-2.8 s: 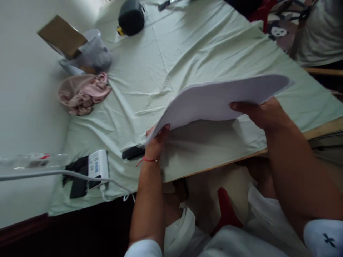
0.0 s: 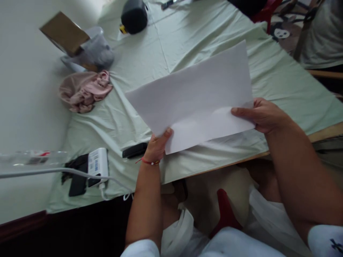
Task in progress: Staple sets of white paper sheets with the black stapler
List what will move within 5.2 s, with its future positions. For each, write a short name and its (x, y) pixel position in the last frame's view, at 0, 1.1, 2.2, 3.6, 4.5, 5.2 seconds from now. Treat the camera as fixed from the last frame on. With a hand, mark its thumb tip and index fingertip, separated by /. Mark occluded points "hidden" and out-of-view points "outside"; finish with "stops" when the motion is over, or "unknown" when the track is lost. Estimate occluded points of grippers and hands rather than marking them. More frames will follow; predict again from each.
stack of white paper sheets: (199, 101) (189, 115) (183, 117) (200, 108) (199, 102) (206, 99)
left hand: (171, 128)/(170, 125) (164, 142)/(165, 158) (135, 143)/(140, 138) unknown
right hand: (228, 112)/(232, 111) (217, 121)/(227, 127) (205, 122)/(206, 125) (221, 115)/(226, 115) (224, 110)/(226, 107) (231, 107)/(233, 105)

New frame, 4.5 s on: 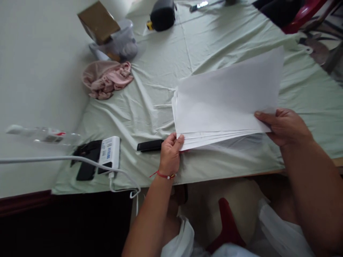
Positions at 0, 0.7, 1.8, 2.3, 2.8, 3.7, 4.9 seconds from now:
stack of white paper sheets: (227, 104) (235, 102) (230, 91) (237, 119) (241, 115) (228, 109) (217, 99)
left hand: (185, 132)/(184, 138) (182, 124)/(187, 131) (185, 125)/(181, 118) (192, 124)/(184, 118) (194, 126)/(187, 119) (196, 132)/(189, 126) (189, 127)/(184, 122)
right hand: (251, 116)/(255, 113) (260, 114)/(262, 112) (272, 114)/(276, 107) (261, 123)/(269, 114) (261, 123)/(266, 109) (255, 125)/(257, 112) (264, 116)/(272, 121)

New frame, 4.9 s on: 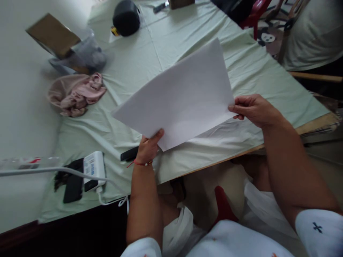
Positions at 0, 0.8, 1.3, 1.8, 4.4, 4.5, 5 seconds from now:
stack of white paper sheets: (183, 100) (201, 107) (195, 104) (188, 121) (202, 119) (203, 109) (201, 101)
left hand: (163, 130)/(161, 125) (168, 130)/(167, 128) (163, 127)/(165, 121) (162, 133)/(165, 132) (170, 131)/(170, 130) (171, 130)/(170, 129) (168, 125)/(174, 129)
right hand: (224, 108)/(233, 111) (220, 114)/(226, 104) (227, 103)/(229, 105) (221, 118)/(224, 120) (222, 118)/(222, 114) (223, 117)/(226, 111) (228, 110)/(234, 106)

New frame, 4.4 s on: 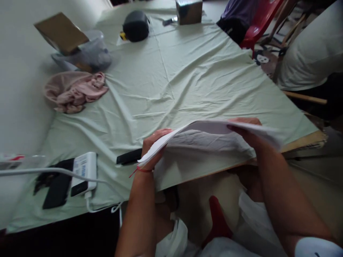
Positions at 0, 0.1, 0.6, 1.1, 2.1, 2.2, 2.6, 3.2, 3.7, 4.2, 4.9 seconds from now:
stack of white paper sheets: (205, 127) (206, 118) (205, 111) (198, 115) (187, 120) (186, 121) (179, 126) (184, 123) (187, 124) (197, 115) (184, 128)
left hand: (173, 137)/(172, 135) (174, 135)/(172, 135) (172, 131)/(176, 135) (180, 142)/(173, 148) (167, 146)/(164, 158) (167, 148)/(163, 162) (161, 152)/(161, 159) (161, 151)/(160, 158) (161, 150)/(158, 158) (121, 148)/(123, 148) (134, 147)/(137, 139)
right hand: (224, 128)/(223, 124) (224, 127)/(228, 122) (230, 121)/(236, 117) (228, 115)/(231, 122) (219, 115)/(232, 129) (218, 116)/(231, 130) (213, 126)/(219, 132) (214, 135)/(227, 143) (213, 138)/(220, 141) (217, 131)/(227, 134) (201, 136)/(210, 141)

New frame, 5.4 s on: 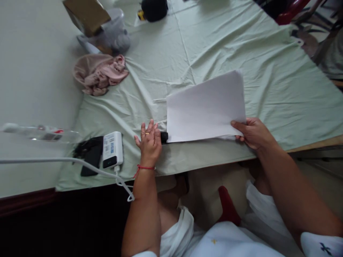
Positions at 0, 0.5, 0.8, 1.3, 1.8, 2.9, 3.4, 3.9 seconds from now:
stack of white paper sheets: (207, 111) (207, 113) (221, 104) (230, 103) (230, 101) (233, 94) (233, 92) (232, 95)
left hand: (156, 129)/(159, 123) (159, 130)/(159, 123) (150, 126)/(145, 121) (190, 123)/(187, 123) (194, 123)/(188, 129) (190, 120)/(184, 132) (192, 126)/(186, 127) (189, 123)/(184, 129)
right hand: (225, 122)/(234, 127) (228, 122)/(232, 126) (244, 116)/(247, 115) (261, 112)/(265, 111) (260, 108)/(261, 110) (261, 106)/(264, 106) (262, 106)/(265, 105) (260, 109)/(264, 107)

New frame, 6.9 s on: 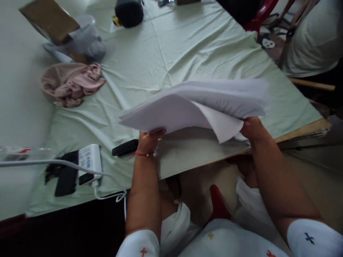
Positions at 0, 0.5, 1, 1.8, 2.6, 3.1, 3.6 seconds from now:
stack of white paper sheets: (198, 107) (200, 120) (200, 115) (200, 124) (197, 103) (198, 102) (191, 98)
right hand: (222, 120)/(226, 117) (225, 125)/(225, 116) (225, 124)/(224, 117) (221, 122)/(227, 118) (223, 116)/(226, 113) (224, 113)/(226, 112) (222, 116)/(224, 114)

